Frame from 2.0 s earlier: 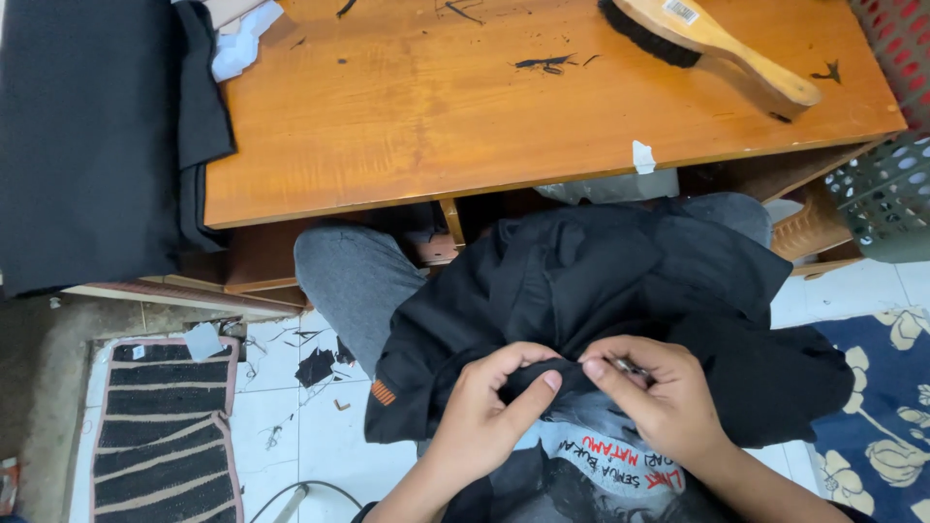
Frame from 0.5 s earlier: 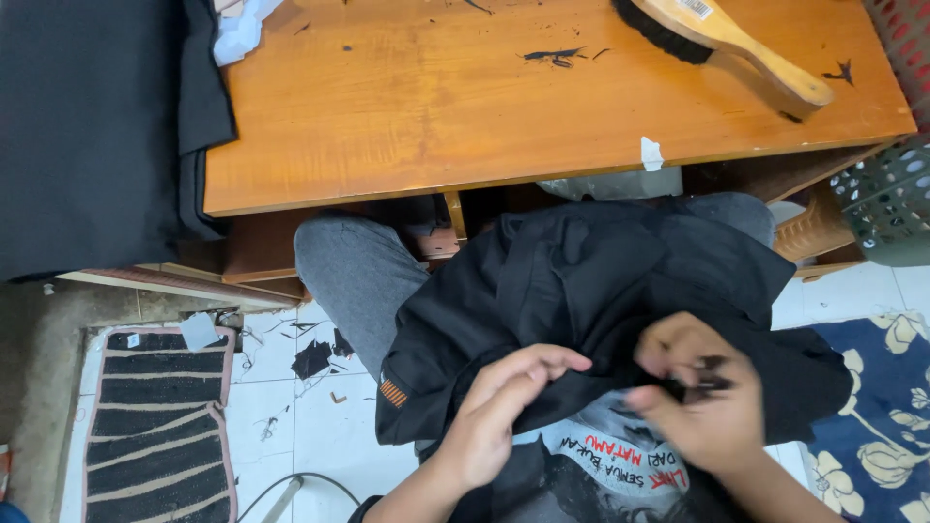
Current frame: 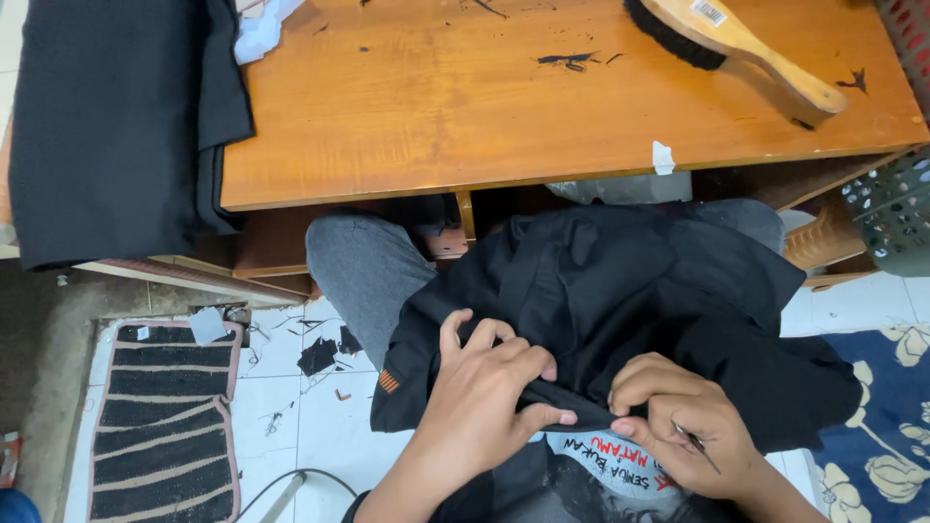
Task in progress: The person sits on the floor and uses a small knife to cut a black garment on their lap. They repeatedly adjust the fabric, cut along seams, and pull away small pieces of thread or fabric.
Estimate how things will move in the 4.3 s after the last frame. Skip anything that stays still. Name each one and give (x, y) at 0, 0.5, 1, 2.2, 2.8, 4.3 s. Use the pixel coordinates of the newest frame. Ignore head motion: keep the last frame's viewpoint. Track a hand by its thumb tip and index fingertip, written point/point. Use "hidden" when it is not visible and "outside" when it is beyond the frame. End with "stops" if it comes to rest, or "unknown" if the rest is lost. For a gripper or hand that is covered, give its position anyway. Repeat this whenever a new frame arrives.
black garment: (603, 308) (607, 308) (608, 306) (618, 306) (624, 305) (628, 290)
small black thread snips: (693, 442) (709, 419) (689, 427) (712, 432) (707, 413) (722, 364)
left hand: (579, 422)/(546, 381) (572, 417)/(577, 398) (578, 400)/(611, 354) (547, 394)/(539, 423) (555, 398)/(534, 428) (556, 420)/(557, 398)
right hand: (616, 421)/(682, 440) (636, 401)/(698, 425) (623, 421)/(685, 428) (630, 410)/(691, 442) (618, 403)/(692, 426) (626, 353)/(706, 386)

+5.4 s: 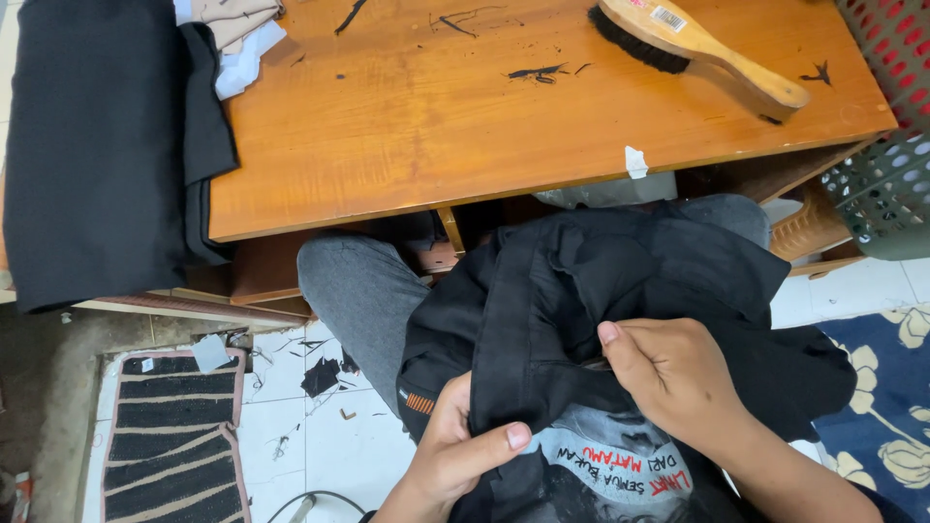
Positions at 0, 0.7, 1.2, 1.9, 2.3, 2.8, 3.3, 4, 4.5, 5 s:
black garment: (599, 302) (598, 304) (597, 304) (603, 295) (602, 294) (583, 300) (578, 303) (580, 304) (566, 306) (574, 300)
small black thread snips: (596, 363) (584, 372) (583, 374) (654, 375) (658, 366) (673, 337) (685, 316) (693, 393) (754, 380) (858, 365)
left hand: (526, 426)/(524, 415) (545, 422)/(523, 437) (548, 425)/(519, 437) (445, 388)/(463, 321) (429, 384)/(449, 320) (336, 356)/(393, 309) (321, 331)/(251, 276) (378, 312)/(369, 291) (464, 335)/(472, 327) (467, 362)/(484, 366)
right hand: (609, 326)/(649, 377) (607, 332)/(644, 385) (605, 329)/(639, 382) (584, 349)/(642, 379) (600, 351)/(653, 377) (657, 339)/(653, 324) (690, 357)/(702, 314) (663, 392)/(691, 390) (745, 364)/(744, 383) (820, 321)/(833, 357)

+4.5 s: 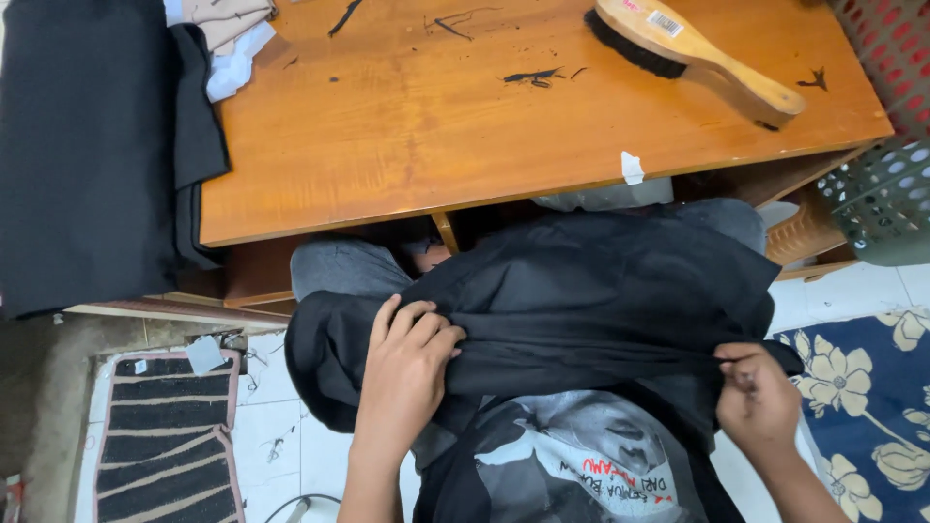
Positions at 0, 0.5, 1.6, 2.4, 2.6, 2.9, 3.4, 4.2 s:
black garment: (559, 312) (565, 307) (553, 300) (557, 304) (564, 300) (578, 297) (524, 349) (521, 331)
small black thread snips: (747, 386) (852, 374) (587, 422) (573, 472) (569, 422) (655, 391) (808, 404) (658, 345)
left hand: (455, 342)/(463, 334) (457, 372)/(474, 377) (506, 374)/(511, 364) (505, 371)/(524, 366) (494, 361)/(508, 348) (399, 345)/(403, 328) (190, 421)/(189, 369) (524, 340)/(499, 295)
right hand: (739, 370)/(737, 390) (814, 328)/(826, 365) (532, 385)/(578, 401) (550, 402)/(582, 427) (565, 379)/(591, 400) (670, 396)/(669, 385) (719, 420)/(787, 416) (600, 338)/(621, 324)

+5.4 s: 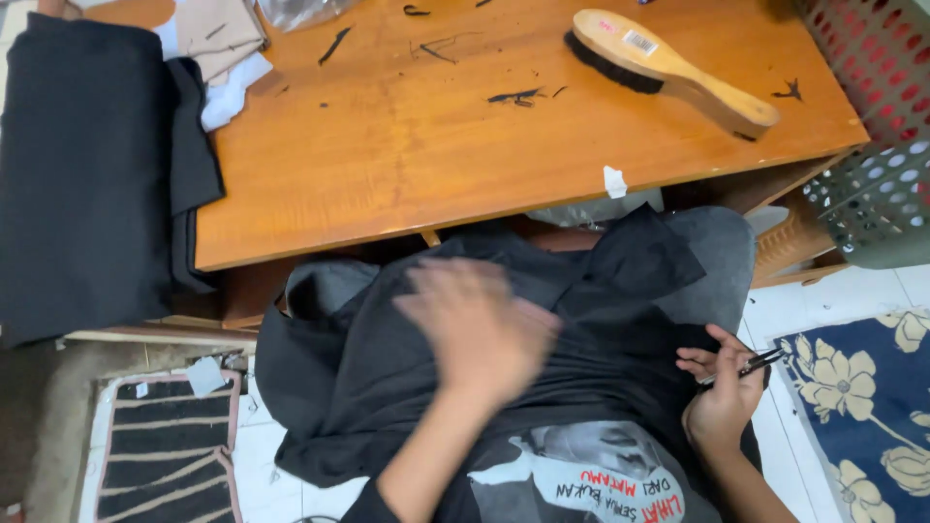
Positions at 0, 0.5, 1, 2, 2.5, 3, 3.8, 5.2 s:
black garment: (530, 363) (504, 340) (489, 330) (503, 334) (504, 334) (503, 336) (504, 340) (492, 347)
small black thread snips: (744, 368) (744, 369) (743, 366) (602, 315) (579, 330) (555, 345) (861, 321) (766, 446)
left hand: (528, 324)/(487, 281) (466, 301)/(439, 260) (667, 405)/(693, 390) (501, 389)/(507, 412) (488, 387)/(473, 413) (482, 395)/(452, 413) (471, 390)/(450, 378) (612, 369)/(590, 360)
right hand: (732, 345)/(720, 336) (748, 348)/(726, 336) (748, 346)/(725, 338) (621, 266)/(602, 263) (633, 281)/(631, 277) (543, 347)/(541, 352) (790, 283)/(830, 296) (694, 442)/(763, 438)

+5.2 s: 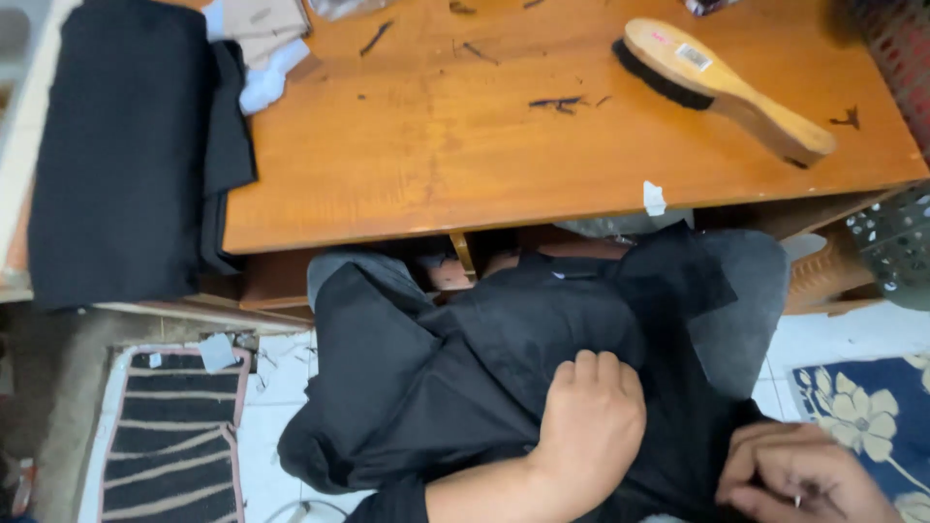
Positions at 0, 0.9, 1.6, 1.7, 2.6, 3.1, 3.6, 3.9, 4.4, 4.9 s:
black garment: (516, 363) (528, 375) (530, 376) (532, 376) (529, 371) (525, 351) (532, 357) stops
small black thread snips: (799, 497) (677, 391) (675, 394) (675, 393) (678, 397) (668, 446) (771, 444) (787, 496) (808, 431) (790, 425)
left hand: (635, 396)/(614, 384) (493, 347)/(477, 321) (498, 342)/(504, 339) (516, 347)/(521, 344) (355, 383)/(386, 308) (465, 348)/(471, 343) (447, 348)/(422, 370) (458, 349)/(444, 369) (416, 360)/(430, 342) (400, 338)/(403, 338)
right hand: (720, 483)/(796, 488) (625, 405)/(674, 408) (627, 404)/(674, 409) (627, 405)/(675, 410) (630, 405)/(677, 413) (623, 437)/(673, 443) (704, 385)/(761, 430) (709, 426)/(769, 467) (752, 414)/(799, 433) (721, 431)/(788, 433)

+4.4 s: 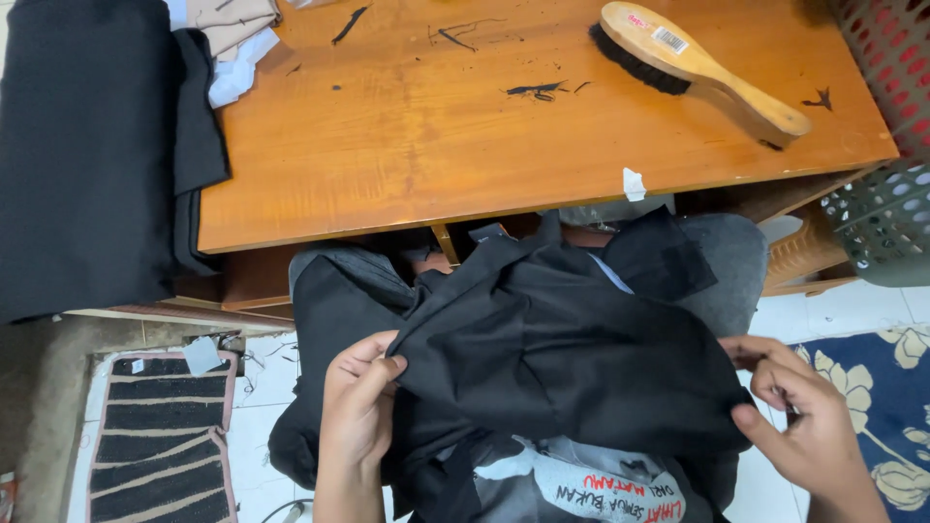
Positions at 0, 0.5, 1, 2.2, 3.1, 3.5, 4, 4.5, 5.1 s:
black garment: (523, 349) (524, 351) (553, 337) hidden (532, 334) (486, 350) (473, 350) (461, 354) (464, 355)
small black thread snips: (792, 411) (775, 406) outside (916, 364) outside (918, 371) (880, 472) (794, 375) (829, 381)
left hand: (404, 358)/(417, 339) (386, 337)/(389, 337) (175, 353)/(210, 363) unknown
right hand: (737, 397)/(783, 414) (709, 414)/(773, 413) (832, 325)/(851, 356) (831, 331)/(855, 379) outside (832, 347)/(868, 388) (823, 368)/(818, 403) (738, 350)/(769, 389) (758, 378)/(813, 387)

